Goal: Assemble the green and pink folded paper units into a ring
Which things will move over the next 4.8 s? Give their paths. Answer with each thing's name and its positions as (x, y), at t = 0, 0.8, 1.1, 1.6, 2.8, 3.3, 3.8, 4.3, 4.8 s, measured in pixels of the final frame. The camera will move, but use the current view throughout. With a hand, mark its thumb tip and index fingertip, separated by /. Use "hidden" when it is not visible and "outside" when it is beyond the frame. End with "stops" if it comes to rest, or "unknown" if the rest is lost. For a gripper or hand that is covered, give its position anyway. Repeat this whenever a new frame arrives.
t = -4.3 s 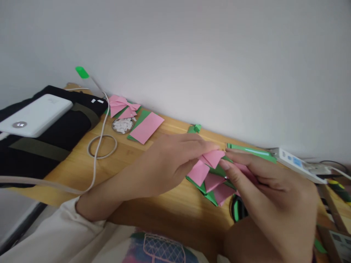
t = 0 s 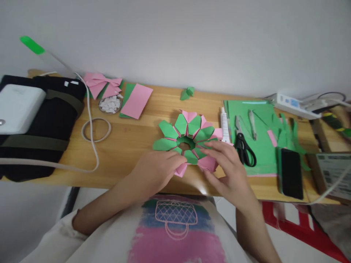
green and pink folded paper ring: (188, 142) (184, 151) (183, 153) (182, 152) (186, 130) (187, 135) (186, 128) stops
right hand: (204, 166)/(201, 153) (195, 173)/(209, 163) (184, 175)/(184, 164) (182, 166)/(178, 169) (183, 145)/(190, 145) (194, 162)/(206, 162) (197, 140)/(197, 149) (199, 140)/(198, 148) (198, 139)/(199, 148)

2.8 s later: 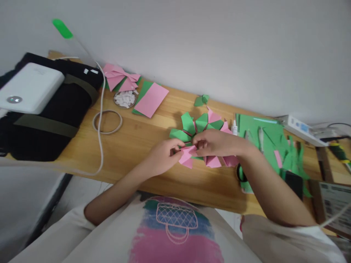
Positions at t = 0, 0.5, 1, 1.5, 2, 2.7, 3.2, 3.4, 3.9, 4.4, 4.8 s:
left hand: (183, 152)/(186, 149) (185, 154)/(187, 153) (187, 153)/(190, 151) (188, 149)/(190, 147) (187, 159)/(190, 154) (189, 155)/(195, 158) (193, 165)/(196, 159) (192, 163)/(193, 157) (189, 162)/(193, 157) (189, 161)/(195, 159) (190, 163)/(196, 160)
right hand: (194, 153)/(200, 153) (202, 171)/(213, 173) (208, 150)/(206, 159) (209, 149)/(207, 158) (209, 148)/(209, 158) (207, 166)/(209, 175) (204, 166)/(202, 175) (204, 166)/(202, 175) (203, 163)/(200, 175) (202, 165)/(201, 178) (199, 164)/(205, 180)

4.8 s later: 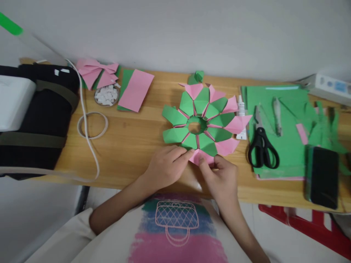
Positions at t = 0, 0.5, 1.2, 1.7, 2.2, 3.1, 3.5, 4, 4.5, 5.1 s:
green and pink folded paper ring: (197, 125) (196, 125) (201, 127) (213, 159) (194, 179) (200, 174) (200, 174) (201, 175) (203, 175) (194, 178)
left hand: (187, 157)/(194, 152) (190, 158)/(196, 153) (205, 148)/(210, 149) (205, 169)/(213, 170) (195, 180)/(196, 177) (206, 168)/(201, 163) (210, 166)/(208, 172) (217, 169)/(219, 175) (227, 174)/(236, 178) (223, 169)/(226, 169)
right hand: (199, 156)/(209, 174) (197, 156)/(205, 173) (198, 166)/(206, 160) (212, 187)/(219, 181) (203, 188)/(197, 186) (219, 180)/(211, 183) (226, 178)/(217, 185) (225, 177)/(215, 173) (229, 170)/(224, 162) (224, 165)/(217, 163)

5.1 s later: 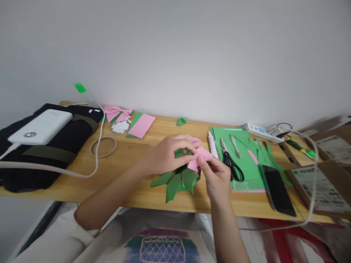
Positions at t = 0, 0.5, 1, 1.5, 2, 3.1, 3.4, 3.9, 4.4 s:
green and pink folded paper ring: (182, 168) (178, 164) (177, 164) (177, 165) (176, 165) (178, 161) (181, 160) (183, 156) (178, 144)
left hand: (196, 156)/(198, 157) (188, 145)/(188, 148) (190, 144)/(189, 149) (190, 144)/(189, 149) (190, 146)/(189, 151) (182, 156)/(186, 153) (181, 155)/(184, 157) (196, 178)/(190, 160) (170, 155)/(181, 150)
right hand: (198, 158)/(195, 160) (199, 152)/(195, 161) (197, 153)/(194, 160) (198, 153)/(196, 164) (200, 154)/(198, 167) (193, 161)/(192, 162) (197, 158)/(199, 162) (196, 153)/(196, 157) (188, 148)/(188, 151)

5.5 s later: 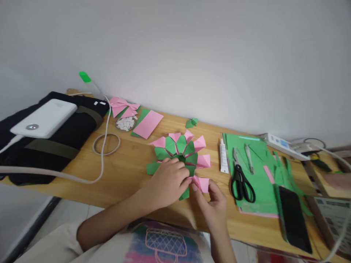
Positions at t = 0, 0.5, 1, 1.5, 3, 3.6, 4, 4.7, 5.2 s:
thin roll of double-sided tape: (106, 144) (106, 144) (104, 147) (107, 149) (131, 194) (129, 198) (128, 197) (104, 233) (98, 262)
left hand: (190, 177)/(184, 183) (194, 186)/(185, 188) (109, 156)/(112, 155) (114, 155)/(115, 158) (148, 207)/(144, 213) (147, 190)/(145, 209) (147, 191)/(145, 207) (144, 205)/(135, 221) (151, 215)/(140, 224)
right hand: (192, 186)/(193, 184) (195, 182)/(195, 178) (193, 186)/(193, 183) (203, 194)/(208, 183) (157, 205)/(151, 191) (157, 197)/(151, 199) (158, 200)/(142, 197) (161, 216)/(145, 216) (172, 230)/(140, 242)

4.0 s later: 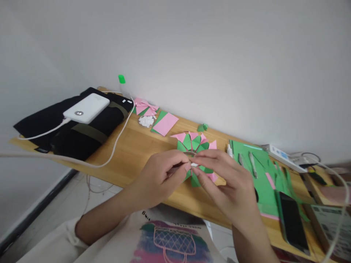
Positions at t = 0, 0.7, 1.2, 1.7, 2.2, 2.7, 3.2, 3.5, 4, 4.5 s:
thin roll of double-sided tape: (184, 160) (185, 169) (187, 180) (183, 164) (180, 144) (182, 140) (138, 133) (131, 140) (132, 139) (151, 142)
small white piece of tape: hidden hidden hidden hidden hidden (191, 151) (211, 151) (206, 150) (211, 162) (206, 182)
left hand: (188, 164)/(184, 176) (195, 166)/(186, 178) (201, 172)/(189, 181) (195, 159)/(181, 172) (184, 144)/(178, 155) (187, 148)/(185, 157) (146, 131)/(145, 135) (142, 138)/(142, 140) (142, 139)/(141, 140) (198, 175)/(201, 168)
right hand: (197, 170)/(190, 163) (202, 178)/(197, 172) (208, 191)/(198, 184) (196, 180)/(186, 178) (191, 162)/(189, 151) (194, 158)/(199, 136) (210, 156)/(223, 135) (210, 160)/(217, 142) (222, 168)/(220, 155) (213, 200)/(215, 205)

